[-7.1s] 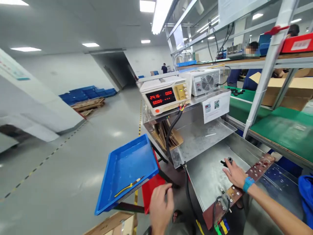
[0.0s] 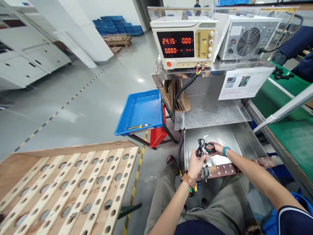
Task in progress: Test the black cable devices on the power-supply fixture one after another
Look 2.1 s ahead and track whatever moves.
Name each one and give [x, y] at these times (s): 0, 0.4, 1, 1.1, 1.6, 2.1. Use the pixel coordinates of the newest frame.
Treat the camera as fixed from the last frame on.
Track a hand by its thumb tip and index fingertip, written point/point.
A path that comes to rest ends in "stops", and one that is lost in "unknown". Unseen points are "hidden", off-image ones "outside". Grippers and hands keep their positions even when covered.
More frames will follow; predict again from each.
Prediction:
left hand: [208, 154]/[201, 153] [209, 156]/[203, 156] [209, 156]/[203, 156] [209, 156]/[203, 156] [208, 156]/[202, 153] [211, 146]/[207, 148]

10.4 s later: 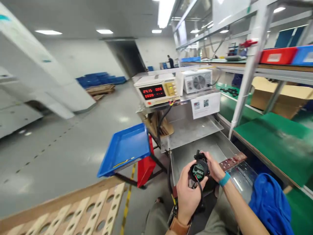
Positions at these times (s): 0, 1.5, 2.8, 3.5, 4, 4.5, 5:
black pump motor with cable: [199, 171] [198, 155] [193, 159] [193, 158] [194, 161] [195, 159] [194, 154]
black pump head cover with nozzle: [201, 157] [188, 155] hidden hidden hidden hidden hidden
left hand: [205, 177]/[196, 163] [213, 192]/[216, 189] [189, 161]/[188, 161] [189, 162]/[188, 162] [189, 163]/[188, 164] [190, 164]/[188, 164] [194, 155]/[189, 152]
right hand: [204, 151]/[196, 153] [192, 152]/[191, 149] [193, 158]/[194, 157] [193, 159]/[194, 158] [193, 159]/[194, 159] [194, 159]/[194, 158] [192, 153]/[192, 153]

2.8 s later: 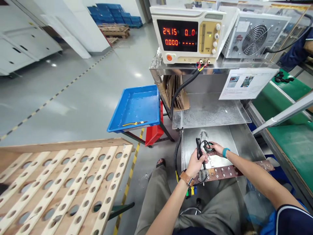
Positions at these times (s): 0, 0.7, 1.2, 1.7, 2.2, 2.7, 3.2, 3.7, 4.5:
black pump motor with cable: [207, 147] [207, 146] [207, 150] [208, 148] [210, 143] [213, 142] stops
left hand: [207, 154]/[204, 153] [206, 155]/[203, 153] [206, 156]/[202, 154] [205, 156]/[203, 154] [212, 148]/[208, 141] [215, 148]/[211, 141] [216, 148]/[211, 143] [218, 148]/[212, 141] [219, 147]/[213, 143]
right hand: [207, 147]/[207, 144] [207, 148]/[207, 146] [206, 147]/[206, 146] [207, 147]/[207, 145] [209, 143]/[208, 142] [212, 141]/[210, 143] [212, 138]/[209, 142] [218, 134]/[209, 141] [218, 133]/[210, 140]

